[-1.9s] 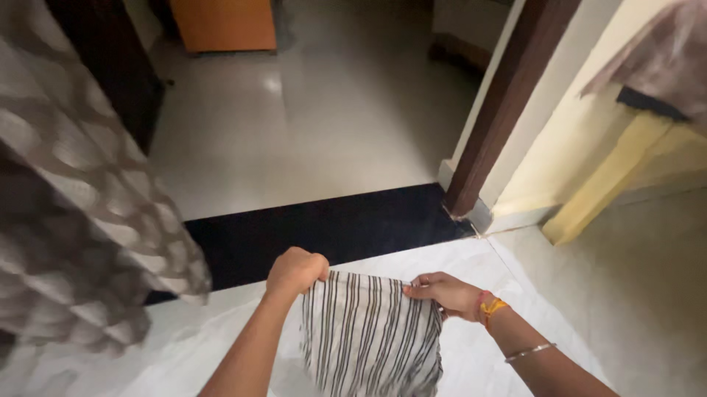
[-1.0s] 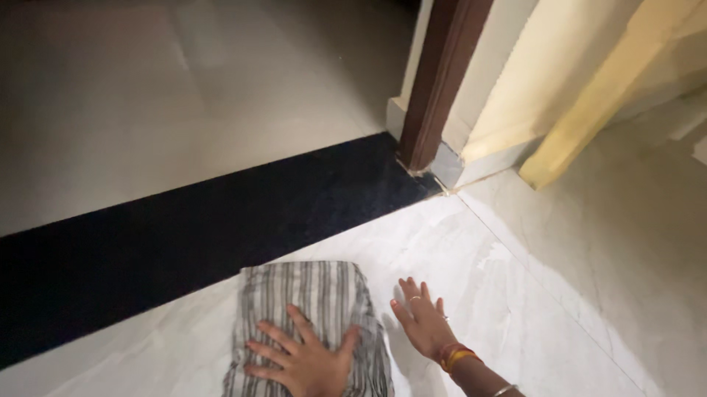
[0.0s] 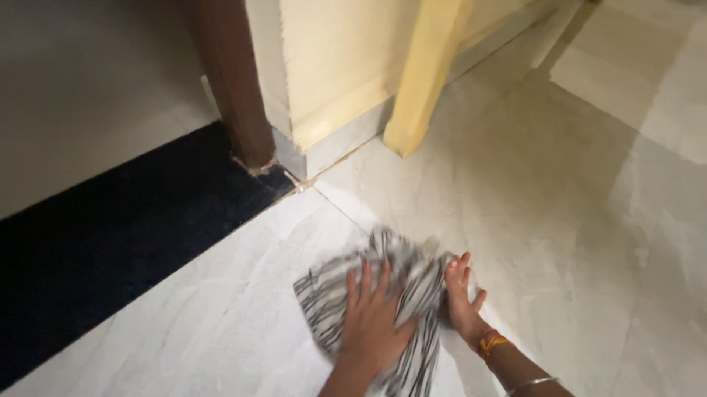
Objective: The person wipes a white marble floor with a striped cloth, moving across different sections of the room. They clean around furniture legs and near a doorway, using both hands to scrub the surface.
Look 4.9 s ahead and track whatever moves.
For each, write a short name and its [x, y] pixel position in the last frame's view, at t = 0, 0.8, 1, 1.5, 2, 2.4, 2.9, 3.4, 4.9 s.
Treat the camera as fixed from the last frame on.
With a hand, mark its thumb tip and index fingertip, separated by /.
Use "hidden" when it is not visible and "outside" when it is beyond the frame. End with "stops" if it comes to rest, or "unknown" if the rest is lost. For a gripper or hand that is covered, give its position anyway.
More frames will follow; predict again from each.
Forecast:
striped cloth: [378, 309] [366, 209] [450, 250] [397, 283] outside [599, 393] [359, 298] [509, 386] outside
left hand: [418, 320]/[402, 270] [405, 203]/[373, 183] [495, 269]/[466, 232] [429, 285]/[408, 252] outside outside/[619, 360] [385, 302]/[353, 279] outside/[540, 354] outside
right hand: [448, 264]/[462, 253] [520, 334]/[561, 290] [515, 309]/[549, 278] outside outside outside [604, 381]/[597, 359] [538, 389]/[535, 356] outside

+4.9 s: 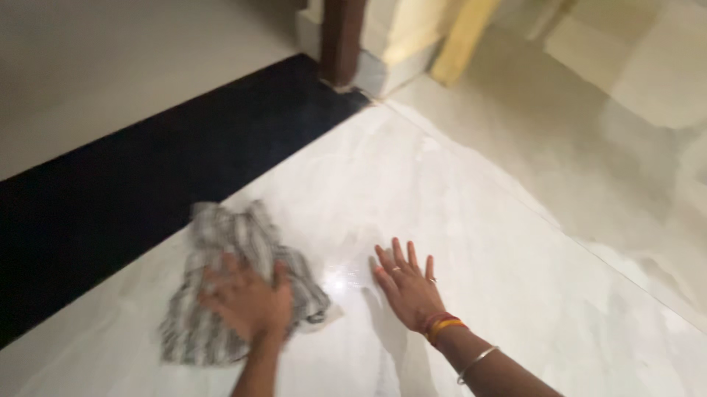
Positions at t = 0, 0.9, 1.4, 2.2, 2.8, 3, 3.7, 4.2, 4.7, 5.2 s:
striped cloth: [240, 287] [327, 248] [502, 284] [390, 305] [385, 288] [259, 304] outside outside outside outside
left hand: [278, 264]/[233, 261] [357, 238]/[325, 223] [534, 297]/[521, 260] [434, 295]/[374, 277] [402, 293]/[389, 260] [278, 299]/[248, 275] outside outside outside outside
right hand: [377, 272]/[379, 248] [521, 281]/[523, 255] [534, 261]/[544, 244] [474, 259]/[482, 231] [453, 271]/[462, 242] [391, 298]/[400, 258] outside/[348, 374] outside outside outside

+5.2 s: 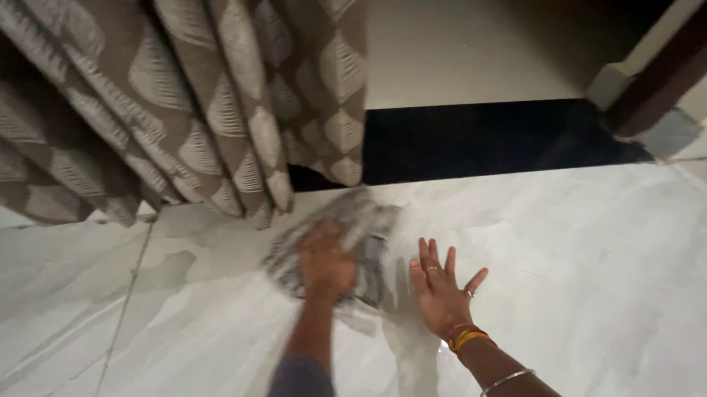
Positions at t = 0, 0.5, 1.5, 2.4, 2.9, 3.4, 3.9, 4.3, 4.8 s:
striped cloth: [334, 248] [98, 396] [110, 279] [42, 290] outside outside [136, 396] [221, 368] outside
left hand: [359, 247]/[338, 225] [123, 366]/[75, 373] [129, 266]/[110, 247] [54, 279]/[10, 273] outside outside [179, 363]/[137, 353] [262, 358]/[233, 316] outside
right hand: [413, 266]/[425, 240] [319, 296]/[323, 263] [176, 292]/[186, 248] [99, 356]/[103, 283] outside/[34, 326] outside [240, 318]/[238, 278] [253, 308]/[261, 273] outside/[185, 360]

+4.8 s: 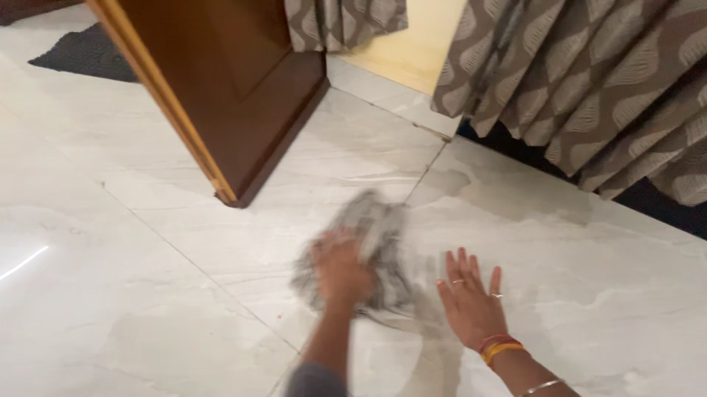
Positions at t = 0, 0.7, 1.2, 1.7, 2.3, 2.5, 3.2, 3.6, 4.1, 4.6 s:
striped cloth: [353, 259] [334, 311] [423, 319] [407, 287] outside outside [554, 347] outside outside outside
left hand: [373, 259]/[358, 229] [366, 324]/[346, 287] [436, 322]/[436, 284] [443, 285]/[415, 253] outside outside [605, 383]/[576, 330] outside outside outside
right hand: [443, 285]/[453, 252] [446, 351]/[458, 315] outside/[560, 370] outside outside outside outside outside outside outside

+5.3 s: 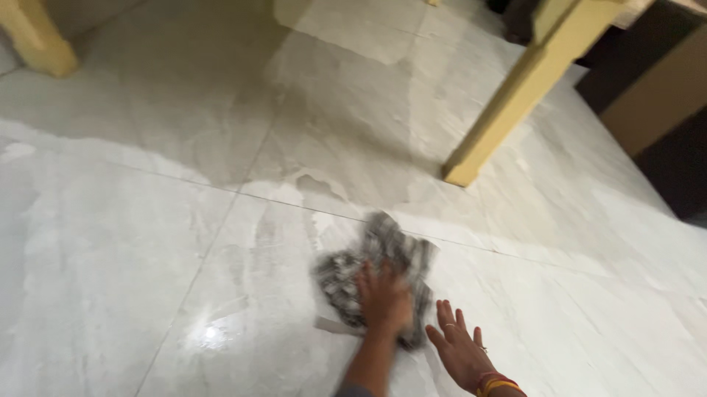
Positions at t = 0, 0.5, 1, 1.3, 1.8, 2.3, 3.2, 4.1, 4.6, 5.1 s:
striped cloth: [376, 281] [385, 276] [210, 256] [225, 226] [371, 193] [360, 229] [389, 216] [331, 180] [357, 167] [412, 167]
left hand: [410, 291]/[410, 266] [397, 275]/[394, 250] [224, 246]/[189, 241] [244, 209]/[219, 210] [393, 189]/[382, 185] [362, 239]/[368, 221] [400, 228]/[402, 212] [351, 178]/[339, 163] [377, 168]/[370, 153] [428, 181]/[435, 155]
right hand: [431, 332]/[440, 304] [424, 296]/[432, 268] [435, 285]/[441, 249] [446, 273]/[464, 230] [450, 273]/[472, 222] [459, 268]/[479, 211] [465, 273]/[484, 222] [417, 203]/[431, 185] [414, 203]/[429, 184] [415, 215]/[430, 199]

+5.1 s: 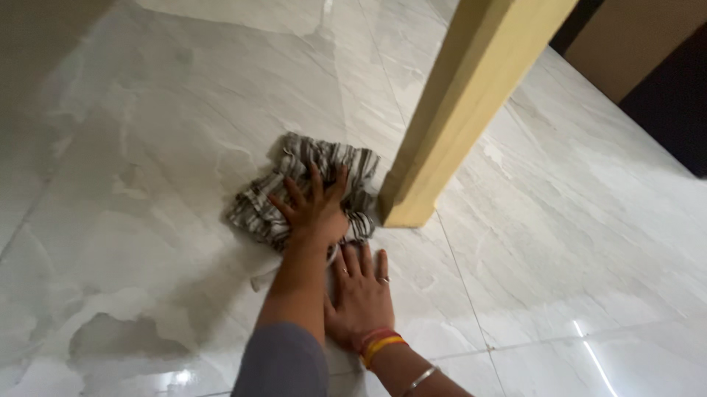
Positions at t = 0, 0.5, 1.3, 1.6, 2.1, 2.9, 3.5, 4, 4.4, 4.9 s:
striped cloth: [309, 193] [301, 203] [269, 251] [257, 250] [354, 271] [335, 356] outside outside outside outside
left hand: [339, 211]/[342, 165] [327, 212]/[335, 191] [281, 268]/[312, 235] [276, 264]/[300, 233] [379, 305]/[400, 262] [357, 373]/[363, 325] outside outside outside outside
right hand: [320, 289]/[344, 247] [327, 293]/[346, 249] [367, 280]/[373, 241] [413, 315]/[431, 278] [411, 279]/[405, 256] [398, 374]/[410, 327] [255, 387]/[264, 333] outside outside outside

